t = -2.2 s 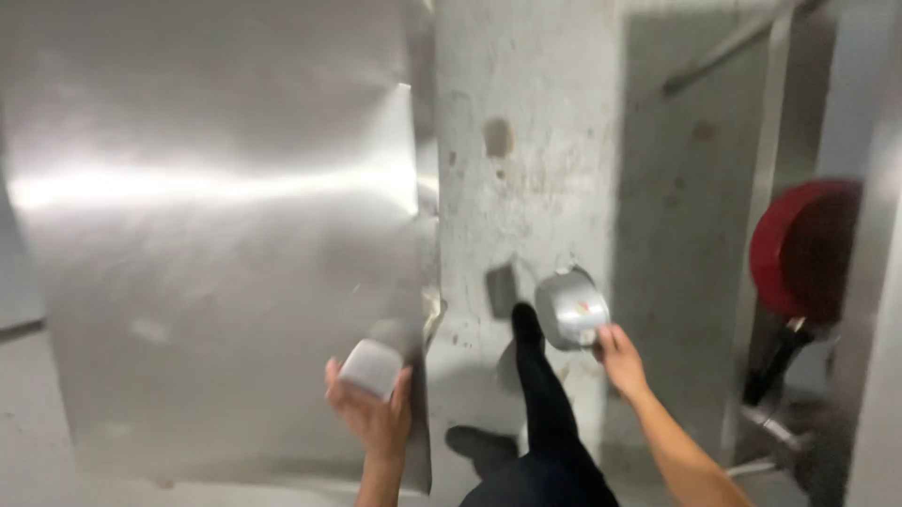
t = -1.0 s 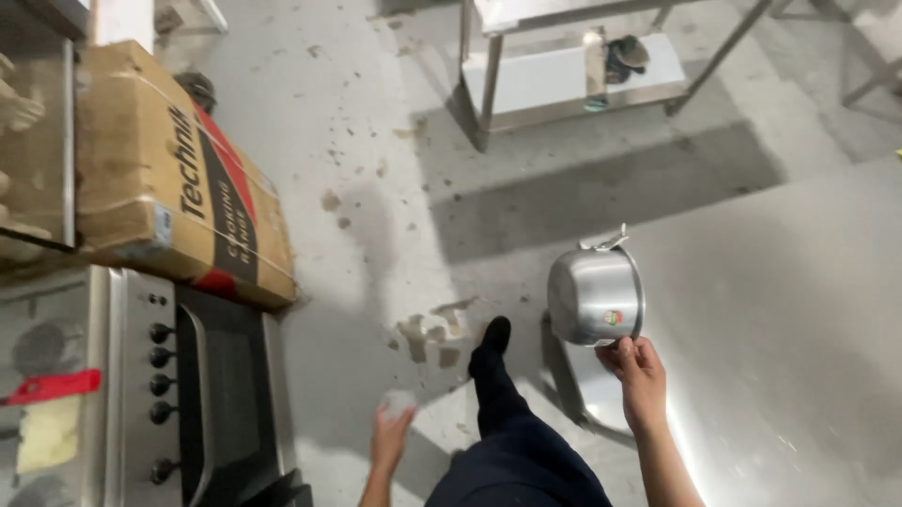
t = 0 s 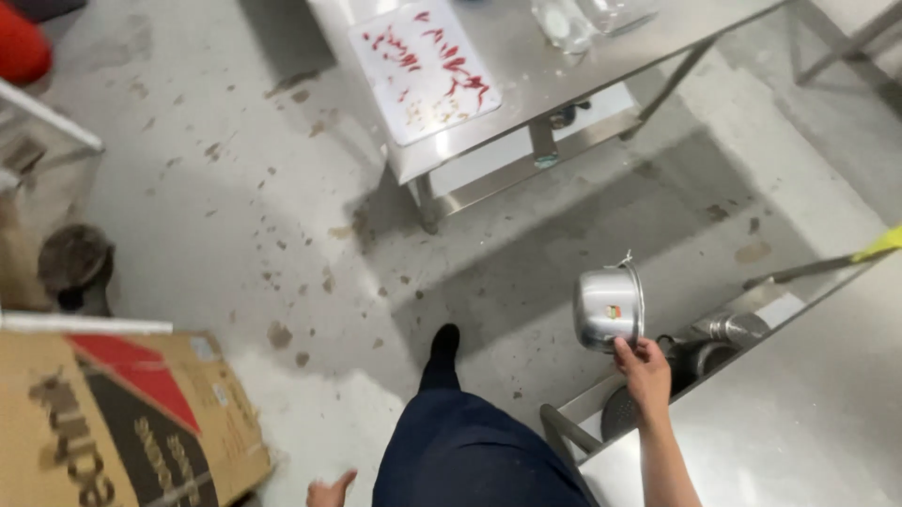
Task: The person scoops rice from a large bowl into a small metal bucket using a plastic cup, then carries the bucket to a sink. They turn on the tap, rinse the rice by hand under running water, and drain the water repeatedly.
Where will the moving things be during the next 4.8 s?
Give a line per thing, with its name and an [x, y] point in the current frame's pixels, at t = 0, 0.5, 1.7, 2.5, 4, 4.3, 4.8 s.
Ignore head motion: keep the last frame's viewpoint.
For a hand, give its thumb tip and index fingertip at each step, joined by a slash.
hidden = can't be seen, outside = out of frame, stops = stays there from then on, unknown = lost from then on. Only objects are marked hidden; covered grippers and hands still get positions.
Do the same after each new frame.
small metal bucket with wire handle: [607, 308] [682, 298] outside outside outside outside outside
clear plastic cup: [420, 411] [511, 218] outside outside outside outside outside
left hand: [361, 456]/[323, 463] [521, 231]/[503, 198] outside outside outside outside outside
right hand: [623, 344]/[624, 344] [682, 315]/[692, 327] outside outside outside outside outside

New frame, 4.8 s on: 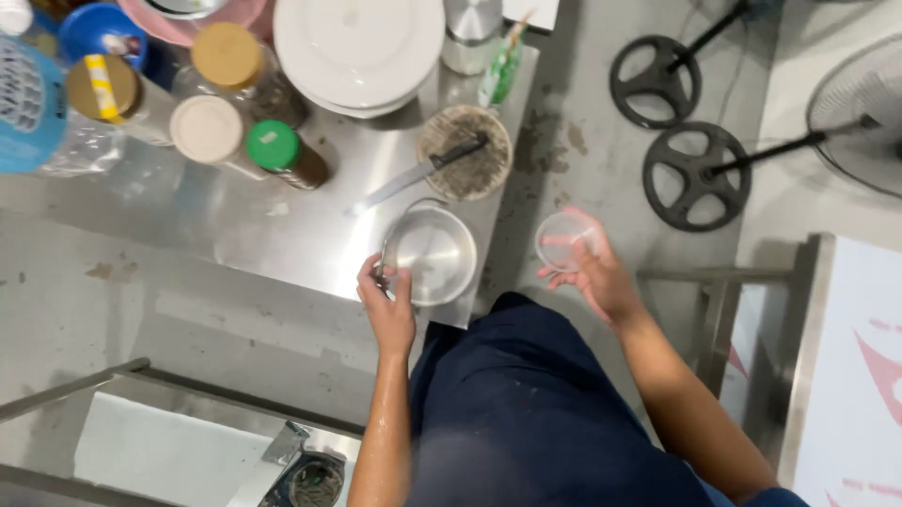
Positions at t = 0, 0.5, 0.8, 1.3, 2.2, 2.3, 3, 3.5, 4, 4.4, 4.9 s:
clear plastic cup: [567, 242] [513, 88] [466, 47] outside outside outside outside outside outside outside [362, 0]
stack of white plates: [358, 39] [358, 39] [358, 39] [362, 31] outside outside outside outside outside outside outside
left hand: [406, 273]/[378, 257] [341, 229]/[319, 227] [358, 152]/[343, 154] [325, 73]/[323, 112] [322, 26]/[314, 68] [326, 5]/[316, 49] outside outside outside [429, 56]/[405, 57] [423, 268]/[389, 317]
right hand: [580, 243]/[566, 215] [517, 71]/[503, 81] [474, 21]/[443, 31] outside outside outside outside outside outside outside outside

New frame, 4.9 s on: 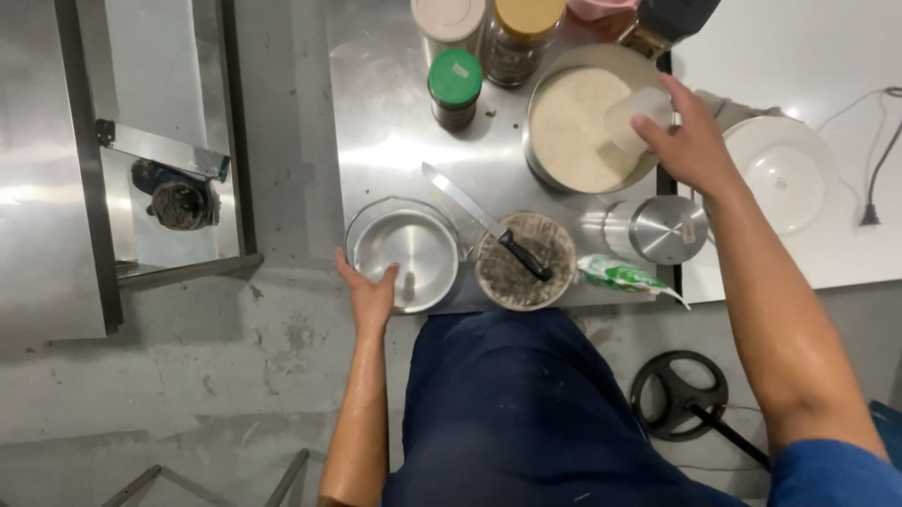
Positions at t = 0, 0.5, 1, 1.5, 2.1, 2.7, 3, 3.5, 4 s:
small metal bucket with wire handle: [404, 258] [437, 223] [443, 219] stops
clear plastic cup: [637, 120] [615, 101] [583, 144] [559, 142] [577, 119] [448, 203] [445, 213] [612, 108] [576, 153]
left hand: [395, 265]/[337, 248] [407, 269]/[373, 254] [403, 260]/[396, 243] [402, 261]/[395, 243] [405, 257]/[401, 240] stops
right hand: [643, 115]/[664, 74] [601, 121]/[630, 82] [565, 133]/[593, 127] [574, 129]/[576, 141] [603, 113]/[595, 121] [455, 226]/[460, 187] [461, 237]/[450, 212] [595, 132]/[622, 95] [559, 139]/[577, 154]

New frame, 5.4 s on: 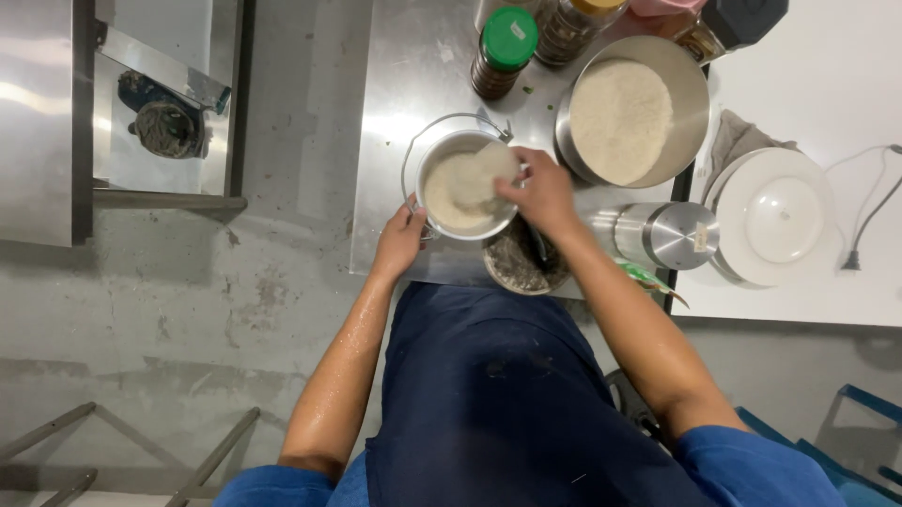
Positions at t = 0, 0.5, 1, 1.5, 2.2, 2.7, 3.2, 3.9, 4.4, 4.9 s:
clear plastic cup: [488, 172] [482, 178] [663, 94] [599, 126] [645, 93] [569, 123] [487, 168] [517, 157] [490, 196] [528, 166]
right hand: [500, 181]/[515, 156] [491, 207]/[493, 182] [635, 112]/[681, 92] [592, 108]/[604, 125] [675, 98]/[662, 109] [600, 121]/[587, 125] [496, 200]/[503, 166] [513, 195]/[540, 162] [497, 223]/[512, 188] [535, 201]/[564, 168]

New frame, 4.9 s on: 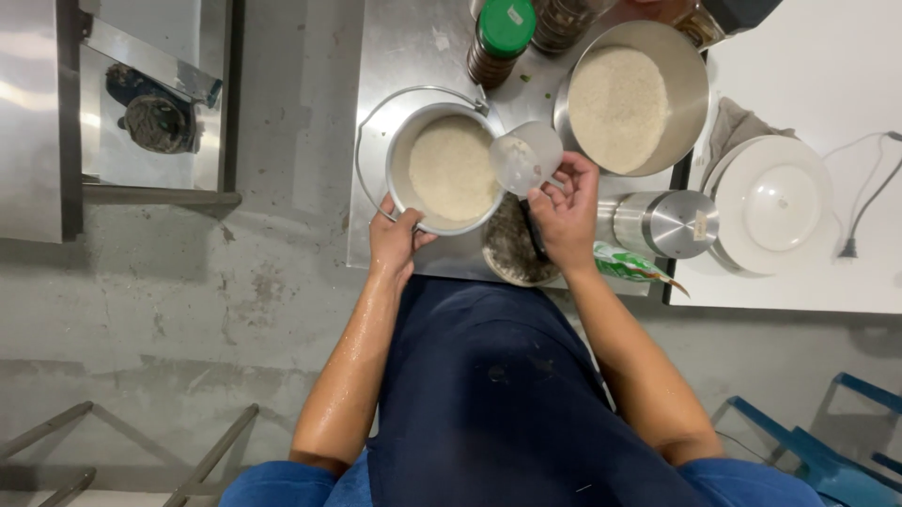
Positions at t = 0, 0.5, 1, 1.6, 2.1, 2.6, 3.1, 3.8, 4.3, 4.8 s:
clear plastic cup: [524, 156] [538, 142] [466, 187] [552, 133] [612, 138] [611, 112] [478, 164] [479, 168] [476, 177] [489, 171]
left hand: [419, 212]/[412, 186] [403, 207]/[394, 172] [387, 198]/[379, 192] [387, 207]/[391, 196] [392, 209]/[390, 200] [393, 204]/[394, 190] [392, 205]/[393, 190] [392, 206]/[393, 192] [391, 206]/[382, 188] [379, 201]/[379, 193]
right hand: [532, 192]/[561, 157] [547, 177]/[577, 143] [479, 215]/[478, 185] [545, 160]/[585, 127] [605, 119]/[625, 124] [641, 106]/[632, 110] [479, 190]/[500, 149] [478, 198]/[505, 163] [479, 214]/[503, 173] [521, 176]/[507, 178]

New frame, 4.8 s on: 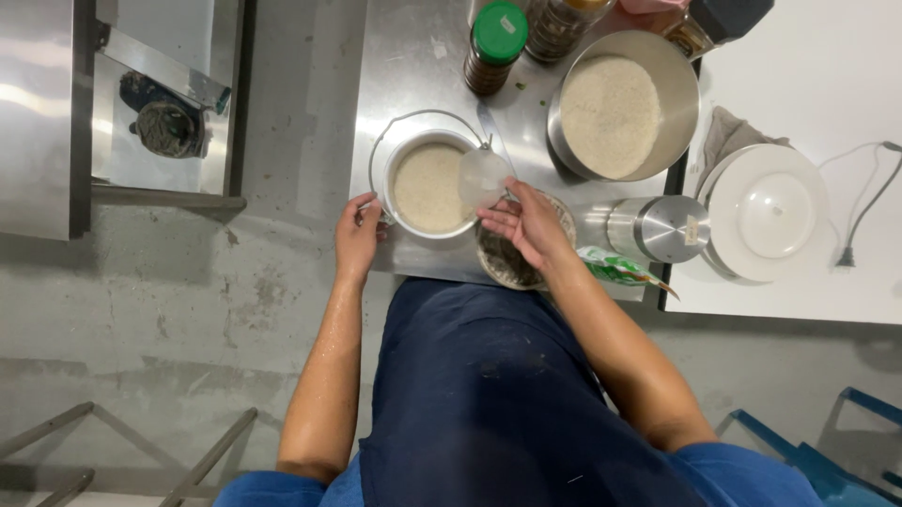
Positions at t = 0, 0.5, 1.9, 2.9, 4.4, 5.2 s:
clear plastic cup: [485, 177] [599, 140] [610, 129] [610, 129] hidden hidden
stack of white plates: [767, 211] [767, 211] [753, 214] [767, 215] [649, 117] [655, 105]
left hand: [375, 204]/[375, 196] [377, 202]/[377, 194] [494, 161]/[481, 142] [754, 195]/[697, 157] [609, 126]/[539, 126] [559, 154]/[518, 126]
right hand: [513, 181]/[499, 183] [640, 161]/[627, 141] [755, 265]/[723, 266] [801, 242]/[778, 253] [695, 108]/[699, 118] [739, 102]/[776, 86]

